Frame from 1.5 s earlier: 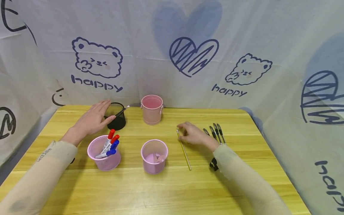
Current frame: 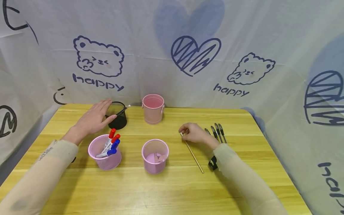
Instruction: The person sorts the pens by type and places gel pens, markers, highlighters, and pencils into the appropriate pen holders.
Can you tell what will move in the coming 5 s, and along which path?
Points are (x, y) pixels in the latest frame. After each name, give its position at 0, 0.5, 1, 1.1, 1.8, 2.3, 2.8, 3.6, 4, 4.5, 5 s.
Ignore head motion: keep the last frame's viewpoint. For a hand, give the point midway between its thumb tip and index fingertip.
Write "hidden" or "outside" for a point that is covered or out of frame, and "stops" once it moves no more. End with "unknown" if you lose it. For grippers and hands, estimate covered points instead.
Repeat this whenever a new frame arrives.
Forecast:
yellow pencil: (192, 153) (194, 152) (191, 147) (189, 144) (172, 125) (155, 113) (139, 101) (129, 101) (124, 107) (120, 111) (120, 112)
right hand: (179, 134) (180, 132) (181, 124) (180, 122) (171, 107) (160, 99) (150, 88) (139, 89) (133, 97) (131, 103) (133, 102)

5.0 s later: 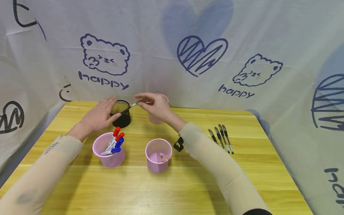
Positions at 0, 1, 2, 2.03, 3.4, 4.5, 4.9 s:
right hand: (138, 101) (167, 99) (200, 112) (200, 112) (218, 132) (216, 134) (215, 133)

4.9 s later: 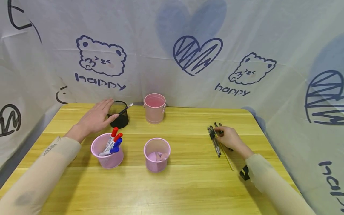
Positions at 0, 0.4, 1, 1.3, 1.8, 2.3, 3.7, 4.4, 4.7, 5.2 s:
yellow pencil: (225, 153) (225, 153) (225, 151) (221, 146) (213, 138) (203, 131) (159, 104) (136, 99) (132, 101) (126, 108)
right hand: (212, 132) (210, 131) (214, 129) (215, 124) (210, 116) (202, 110) (167, 89) (147, 86) (142, 90) (137, 100)

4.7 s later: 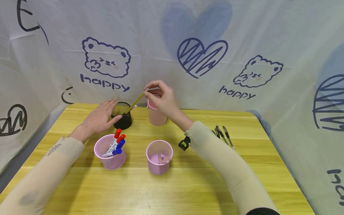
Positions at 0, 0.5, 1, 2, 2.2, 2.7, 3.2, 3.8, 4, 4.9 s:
yellow pencil: (135, 103) (130, 109) (126, 112) stops
right hand: (146, 92) (141, 101) (137, 108) (168, 102) (180, 104) (203, 111) (215, 117) (215, 125) (216, 126) (216, 129)

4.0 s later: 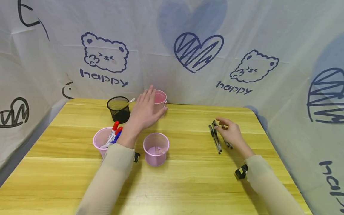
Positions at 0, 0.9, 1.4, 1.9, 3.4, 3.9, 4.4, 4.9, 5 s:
black gel pen: (214, 140) (214, 140) (214, 140) (213, 136) (189, 101) (178, 90) (169, 98) (166, 103) (167, 103)
right hand: (213, 121) (213, 124) (210, 128) (206, 129) (190, 94) (181, 85) (170, 95) (166, 100) (166, 101)

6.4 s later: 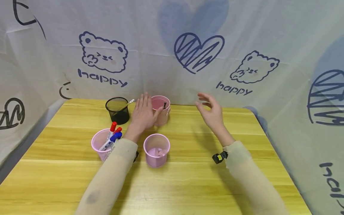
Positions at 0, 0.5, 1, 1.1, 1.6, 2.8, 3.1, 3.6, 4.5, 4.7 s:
black gel pen: (223, 133) (223, 133) (223, 133) (223, 133) (226, 134) (230, 135) (229, 132) (220, 127) (200, 110) (194, 103)
right hand: (195, 99) (213, 109) (218, 119) (218, 120) (219, 123) (220, 121) (219, 118) (213, 112) (200, 98) (196, 93)

